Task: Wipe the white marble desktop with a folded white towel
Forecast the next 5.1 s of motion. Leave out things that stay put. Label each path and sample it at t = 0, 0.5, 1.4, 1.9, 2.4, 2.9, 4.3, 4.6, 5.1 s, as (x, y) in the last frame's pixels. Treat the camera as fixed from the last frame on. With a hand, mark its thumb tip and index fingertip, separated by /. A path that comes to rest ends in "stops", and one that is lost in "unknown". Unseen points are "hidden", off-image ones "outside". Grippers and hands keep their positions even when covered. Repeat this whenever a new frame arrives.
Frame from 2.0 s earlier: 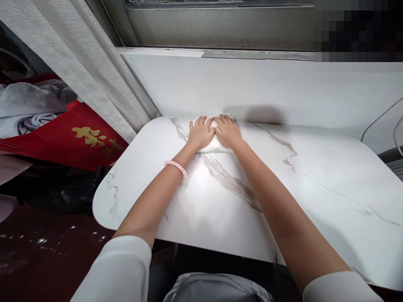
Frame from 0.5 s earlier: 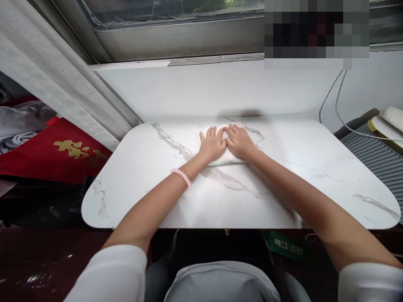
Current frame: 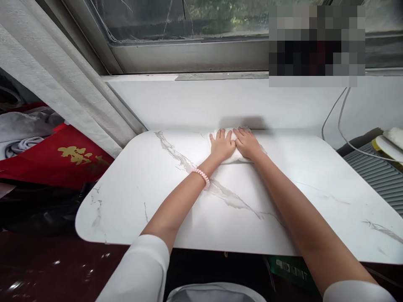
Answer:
folded white towel: (234, 146) (249, 191) (264, 155) (261, 144) (271, 167) (317, 224) (319, 165) (339, 203) (322, 224)
left hand: (232, 140)/(231, 131) (251, 182)/(248, 165) (267, 148)/(265, 138) (265, 133)/(263, 128) (275, 160)/(272, 148) (325, 219)/(313, 192) (325, 159)/(317, 146) (347, 195)/(337, 174) (327, 217)/(320, 192)
right hand: (237, 138)/(234, 130) (255, 181)/(250, 164) (270, 148)/(266, 137) (269, 134)/(264, 127) (278, 161)/(274, 148) (327, 218)/(314, 194) (327, 158)/(319, 147) (350, 195)/(338, 175) (333, 215)/(321, 192)

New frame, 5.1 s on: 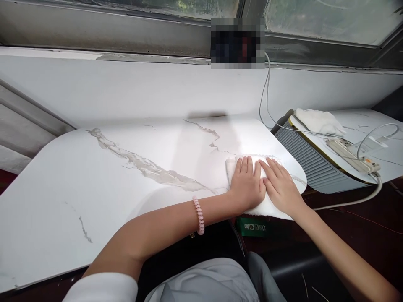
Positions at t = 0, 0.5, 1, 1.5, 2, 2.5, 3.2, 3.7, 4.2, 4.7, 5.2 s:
folded white towel: (259, 186) (231, 144) (220, 131) (221, 158) (204, 190) (192, 137) (189, 159) (167, 215) (150, 155) (146, 140) (138, 156)
left hand: (261, 180)/(257, 162) (234, 135)/(231, 127) (220, 123)/(219, 117) (222, 151)/(221, 140) (204, 183)/(204, 166) (189, 131)/(191, 123) (188, 152)/(188, 142) (163, 207)/(167, 185) (145, 147)/(148, 137) (140, 131)/(144, 123) (134, 149)/(137, 139)
right hand: (265, 178)/(258, 163) (237, 135)/(232, 128) (225, 122)/(220, 116) (226, 151)/(223, 139) (207, 183)/(206, 164) (194, 130)/(193, 123) (192, 153)/(190, 141) (170, 208)/(168, 184) (150, 145)/(149, 137) (146, 129)/(145, 125) (138, 149)/(138, 137)

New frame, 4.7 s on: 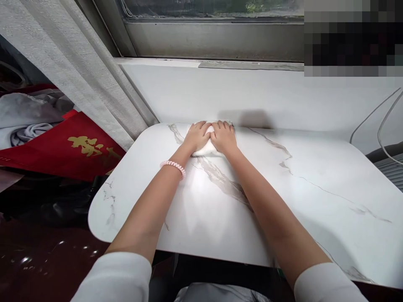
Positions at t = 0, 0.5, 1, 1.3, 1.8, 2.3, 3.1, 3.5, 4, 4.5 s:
folded white towel: (210, 141) (203, 156) (180, 220) (169, 193) (164, 142) (160, 146) (155, 206) (175, 162) (196, 142) (206, 177)
left hand: (209, 132)/(211, 125) (203, 149)/(205, 139) (178, 213)/(182, 189) (167, 183)/(167, 167) (163, 132)/(167, 127) (158, 137)/(164, 130) (152, 193)/(157, 176) (171, 153)/(174, 144) (194, 133)/(195, 127) (201, 166)/(200, 154)
right hand: (215, 131)/(212, 126) (207, 150)/(207, 138) (181, 216)/(182, 188) (170, 186)/(169, 168) (165, 134)/(168, 128) (159, 140)/(164, 130) (154, 201)/(156, 178) (176, 157)/(175, 144) (199, 136)/(197, 127) (208, 170)/(203, 156)

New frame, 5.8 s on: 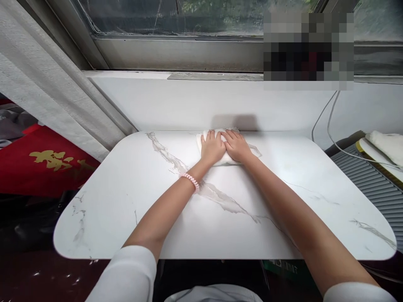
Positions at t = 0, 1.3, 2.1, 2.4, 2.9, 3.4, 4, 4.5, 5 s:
folded white towel: (223, 148) (253, 159) (266, 166) (289, 212) (291, 195) (298, 157) (327, 197) (308, 234) (272, 164)
left hand: (220, 141)/(219, 133) (254, 152)/(250, 141) (272, 159)/(265, 147) (297, 205)/(287, 182) (301, 188)/(294, 170) (306, 151)/(297, 141) (336, 194)/(329, 174) (319, 234)/(312, 205) (282, 159)/(277, 148)
right hand: (226, 142)/(221, 134) (256, 150)/(251, 140) (272, 157)/(267, 147) (297, 202)/(288, 182) (301, 181)/(294, 168) (306, 147)/(299, 138) (339, 187)/(333, 173) (318, 222)/(313, 196) (282, 154)/(279, 145)

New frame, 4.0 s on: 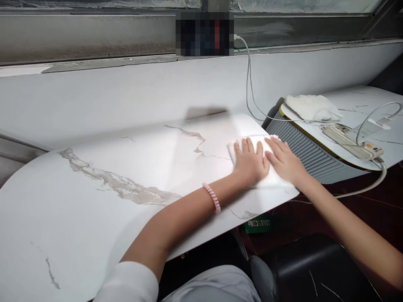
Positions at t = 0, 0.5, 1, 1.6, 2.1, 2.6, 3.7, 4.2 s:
folded white towel: (261, 162) (247, 200) (217, 147) (199, 138) (199, 207) (189, 191) (170, 157) (171, 230)
left hand: (265, 157)/(259, 141) (253, 197)/(247, 173) (221, 139)/(218, 130) (200, 132)/(197, 123) (200, 201)/(198, 177) (188, 186)/(188, 167) (166, 151)/(167, 139) (170, 226)/(168, 197)
right hand: (266, 151)/(263, 140) (251, 187)/(247, 165) (221, 135)/(219, 126) (202, 127)/(200, 119) (200, 192)/(202, 170) (188, 177)/(192, 159) (169, 146)/(171, 135) (171, 222)/(170, 194)

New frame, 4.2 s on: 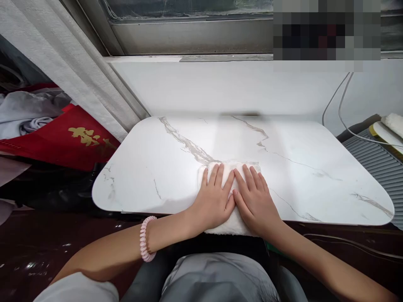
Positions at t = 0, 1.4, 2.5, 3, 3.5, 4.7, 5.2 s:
folded white towel: (232, 197) (200, 134) (163, 155) (161, 128) (155, 134) (159, 175) (183, 130)
left hand: (234, 193)/(233, 172) (199, 128)/(199, 120) (160, 145)/(164, 137) (158, 120)/(163, 115) (151, 125)/(155, 120) (156, 165)/(157, 154) (180, 121)/(183, 116)
right hand: (235, 191)/(233, 171) (203, 127)/(204, 119) (163, 148)/(166, 136) (161, 123)/(165, 115) (153, 129)/(157, 119) (160, 170)/(159, 153) (184, 123)/(183, 115)

